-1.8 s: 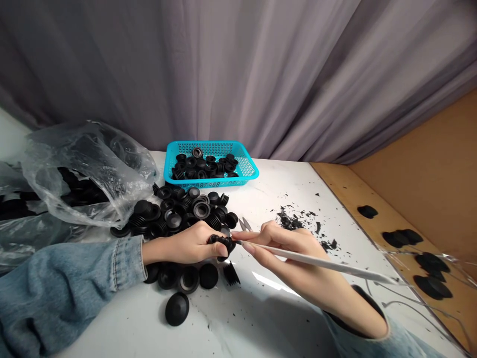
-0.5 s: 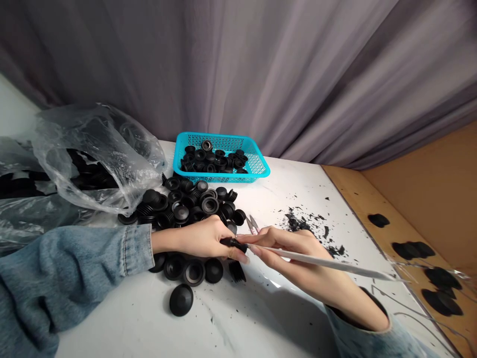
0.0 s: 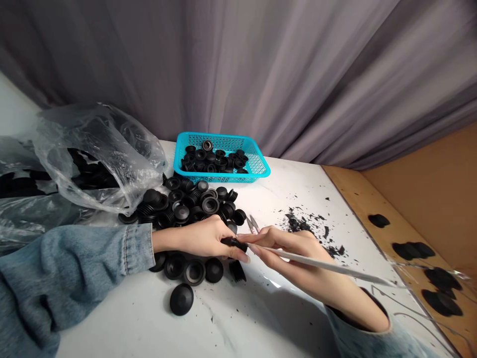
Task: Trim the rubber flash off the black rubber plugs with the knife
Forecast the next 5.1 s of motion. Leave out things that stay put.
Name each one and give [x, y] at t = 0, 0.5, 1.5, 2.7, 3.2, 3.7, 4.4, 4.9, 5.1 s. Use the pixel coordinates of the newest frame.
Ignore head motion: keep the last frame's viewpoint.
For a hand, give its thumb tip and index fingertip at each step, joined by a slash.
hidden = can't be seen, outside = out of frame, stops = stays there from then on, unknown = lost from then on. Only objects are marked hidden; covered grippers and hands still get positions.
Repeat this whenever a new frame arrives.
long knife with white-wrapped handle: [322, 265] [310, 285] [315, 260] [275, 315] [292, 264] [270, 261] [296, 265] [320, 298] [324, 295]
red-handled thread snips: [254, 227] [254, 227] [254, 227] [254, 227] [254, 227] [266, 229] [282, 232] [279, 241] [274, 233]
black ribbed rubber plug: [234, 244] [234, 240] [234, 242] [231, 238] [233, 235] [235, 238] [234, 232] [242, 235] [241, 228]
left hand: [249, 260]/[226, 260] [251, 254]/[227, 258] [249, 260]/[228, 258] [244, 253]/[223, 251] [249, 258]/[224, 243] [243, 258]/[244, 243] [236, 250]/[234, 227] [240, 245]/[244, 233] [239, 238]/[240, 226]
right hand: [257, 247]/[246, 248] [256, 244]/[245, 250] [252, 244]/[254, 258] [252, 256]/[237, 259] [286, 232]/[285, 208] [274, 239]/[261, 223] [273, 232]/[273, 222] [271, 245]/[268, 245] [270, 236]/[265, 241]

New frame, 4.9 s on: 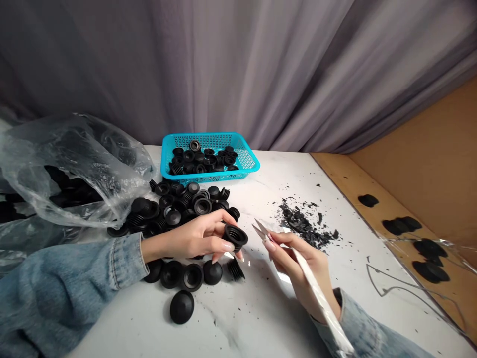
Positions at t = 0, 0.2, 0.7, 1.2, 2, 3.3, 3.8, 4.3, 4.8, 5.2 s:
long knife with white-wrapped handle: [317, 290] [320, 287] [321, 281] [308, 279] [297, 278] [294, 278] [293, 277] [291, 278] [292, 280] [290, 283]
red-handled thread snips: [271, 239] [265, 231] [257, 226] [254, 227] [253, 227] [252, 229] [250, 229] [248, 231] [246, 234] [245, 238]
black ribbed rubber plug: [235, 237] [233, 229] [234, 225] [234, 226] [233, 225] [234, 228] [234, 229] [233, 232] [228, 236] [226, 240]
left hand: [233, 247]/[237, 233] [231, 241]/[232, 227] [233, 236]/[237, 225] [234, 235]/[238, 226] [232, 234]/[244, 226] [231, 233]/[246, 226] [230, 234]/[246, 225] [227, 236]/[246, 231] [221, 236]/[244, 238] [220, 239]/[241, 245]
right hand: [265, 242]/[263, 242] [262, 234]/[259, 238] [257, 232]/[254, 237] [256, 233]/[255, 236] [257, 233]/[257, 235] [258, 235]/[256, 236] [258, 235]/[255, 236] [256, 238]/[254, 239] [255, 240]/[250, 242] [254, 243]/[247, 243]

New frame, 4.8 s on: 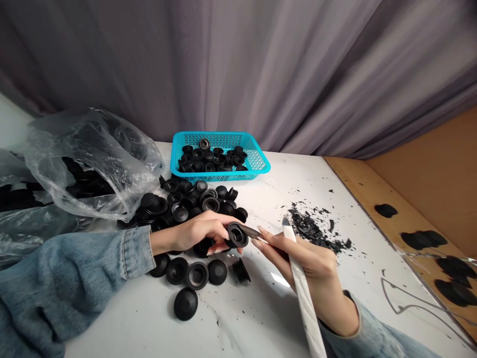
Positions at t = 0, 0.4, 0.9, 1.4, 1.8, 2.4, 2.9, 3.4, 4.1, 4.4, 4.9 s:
long knife with white-wrapped handle: [302, 286] [299, 289] [316, 287] [316, 287] [314, 290] [303, 291] [297, 292] [307, 292] [315, 289] [312, 290] [302, 293]
red-handled thread snips: [259, 236] [257, 239] [265, 231] [264, 234] [261, 238] [256, 243] [254, 244] [259, 243] [260, 240] [259, 246] [256, 250]
left hand: [229, 235]/[252, 239] [228, 238]/[249, 246] [230, 227]/[255, 234] [241, 233]/[249, 237] [242, 240]/[239, 242] [238, 239]/[243, 244] [238, 241]/[246, 248] [243, 248]/[240, 241] [248, 253]/[244, 238] [246, 257]/[242, 239] [236, 246]/[246, 242]
right hand: [264, 242]/[258, 243] [262, 245]/[255, 244] [267, 238]/[266, 239] [266, 242]/[265, 241] [263, 245]/[261, 244] [258, 249]/[256, 248] [257, 250]/[251, 247] [262, 251]/[256, 246] [261, 248]/[257, 243] [260, 252]/[255, 246] [260, 258]/[252, 247]

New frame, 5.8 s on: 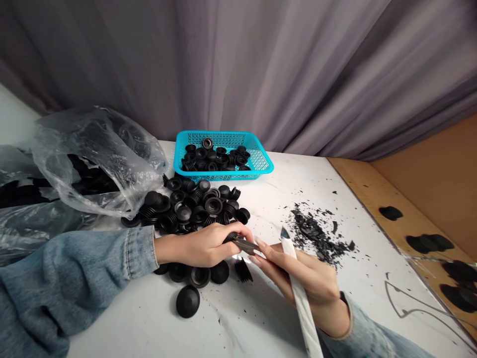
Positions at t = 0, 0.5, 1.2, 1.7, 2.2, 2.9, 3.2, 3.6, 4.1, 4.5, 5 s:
long knife with white-wrapped handle: [300, 293] [299, 295] [294, 296] [298, 289] [268, 256] [262, 258] [262, 250] [260, 244] [269, 250] [257, 285] [267, 270]
red-handled thread snips: [256, 249] [256, 249] [255, 249] [267, 243] [262, 229] [255, 231] [262, 227] [261, 226] [263, 225] [257, 223] [257, 223]
black ribbed rubber plug: [233, 240] [232, 240] [232, 240] [232, 240] [218, 137] hidden hidden hidden hidden hidden hidden
black ribbed rubber plug: hidden hidden hidden hidden [93, 284] [102, 278] [143, 266] [216, 245] hidden hidden hidden
black ribbed rubber plug: [243, 271] [243, 271] [243, 271] [243, 271] [243, 271] [243, 271] [243, 271] [243, 271] [243, 271] [239, 269] [243, 238]
left hand: [241, 244]/[253, 245] [240, 246]/[254, 248] [243, 246]/[255, 251] [244, 245]/[254, 249] [231, 151]/[230, 132] [107, 294]/[109, 271] unknown
right hand: [261, 258]/[255, 246] [261, 259]/[255, 248] [262, 260]/[256, 244] [268, 246]/[266, 235] [258, 230]/[254, 225] [253, 234]/[250, 229] [257, 227]/[256, 220] [256, 224]/[257, 218] [261, 224]/[263, 215] [227, 274]/[229, 258] [243, 246]/[244, 229]

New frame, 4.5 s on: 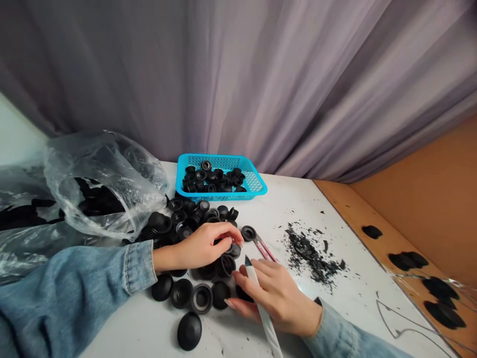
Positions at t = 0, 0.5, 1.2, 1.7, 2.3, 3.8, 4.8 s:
long knife with white-wrapped handle: [262, 308] [272, 291] [267, 280] [279, 284] [272, 278] [276, 284] [307, 261]
black ribbed rubber plug: [243, 292] [247, 259] [235, 245] [235, 249] [230, 255] [227, 249] [227, 253]
left hand: [230, 239]/[242, 246] [240, 271]/[252, 249] [242, 267]/[249, 225] [242, 266]/[252, 238] [244, 273]/[244, 236] [241, 255]/[216, 261] [241, 263]/[219, 271]
right hand: [233, 298]/[234, 281] [247, 267]/[249, 250] [245, 253]/[245, 233] [251, 248]/[243, 236] [257, 258]/[239, 240] [245, 250]/[235, 243] [254, 257]/[256, 266]

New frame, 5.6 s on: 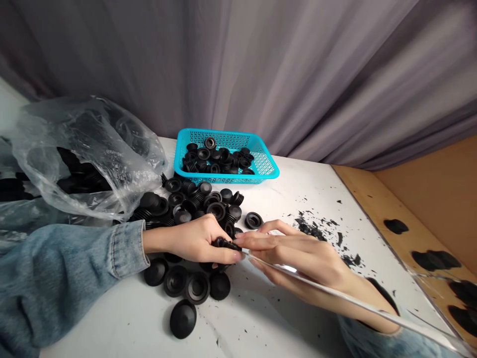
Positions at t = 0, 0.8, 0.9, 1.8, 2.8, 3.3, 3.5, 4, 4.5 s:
long knife with white-wrapped handle: [343, 296] [338, 300] [338, 300] [281, 317] [333, 268] [332, 257] [332, 255] [333, 256] [334, 261]
black ribbed rubber plug: [227, 246] [227, 243] [227, 244] [226, 236] [230, 239] [227, 236] stops
left hand: [240, 257]/[215, 266] [242, 256]/[216, 264] [242, 256]/[216, 264] [238, 244]/[217, 255] [240, 253]/[216, 259] [240, 243]/[213, 252] stops
right hand: [259, 259]/[249, 269] [258, 255]/[243, 257] [259, 255]/[244, 255] [258, 265]/[237, 260] [258, 251]/[263, 266] [257, 246]/[267, 264] [260, 245]/[273, 264] [261, 245]/[271, 263] [261, 244]/[268, 262]

